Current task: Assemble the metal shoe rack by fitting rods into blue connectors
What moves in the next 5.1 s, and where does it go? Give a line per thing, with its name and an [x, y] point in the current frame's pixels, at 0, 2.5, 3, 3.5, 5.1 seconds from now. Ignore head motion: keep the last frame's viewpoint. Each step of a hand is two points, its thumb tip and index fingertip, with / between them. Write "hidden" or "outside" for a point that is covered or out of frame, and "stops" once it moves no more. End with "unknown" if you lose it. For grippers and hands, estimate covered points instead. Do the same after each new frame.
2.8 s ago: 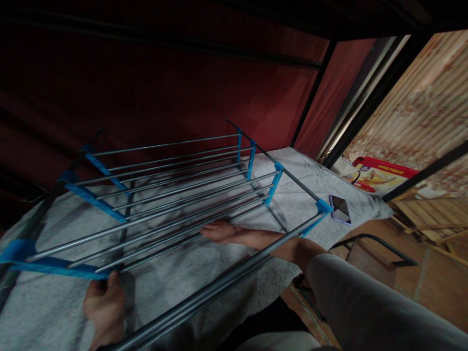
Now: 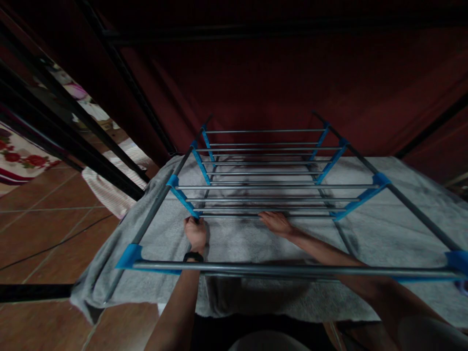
metal shoe rack with blue connectors: [269, 195] [263, 186] [263, 189] [263, 192] [258, 189]

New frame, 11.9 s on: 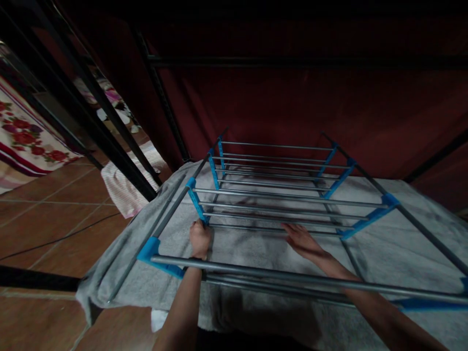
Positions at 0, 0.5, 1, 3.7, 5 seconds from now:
left hand: [204, 228]/[207, 227] [209, 230]/[211, 229] [209, 229]/[209, 229] [213, 218]/[207, 225] [217, 218]/[210, 224]
right hand: [288, 238]/[280, 227] [273, 233]/[268, 229] [274, 234]/[269, 231] unknown

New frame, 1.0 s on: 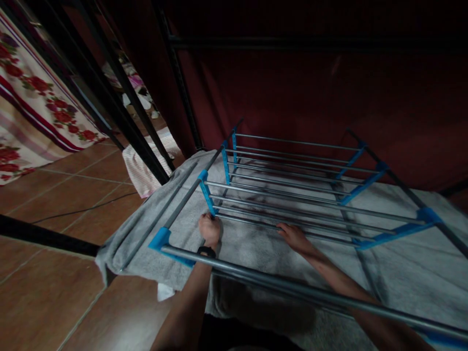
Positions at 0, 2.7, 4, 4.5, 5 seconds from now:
metal shoe rack with blue connectors: [287, 207] [277, 197] [286, 203] [288, 203] [289, 205]
left hand: [215, 219]/[215, 218] [219, 208]/[213, 214] [224, 209]/[216, 213] [219, 219]/[217, 213] [229, 236]/[224, 223]

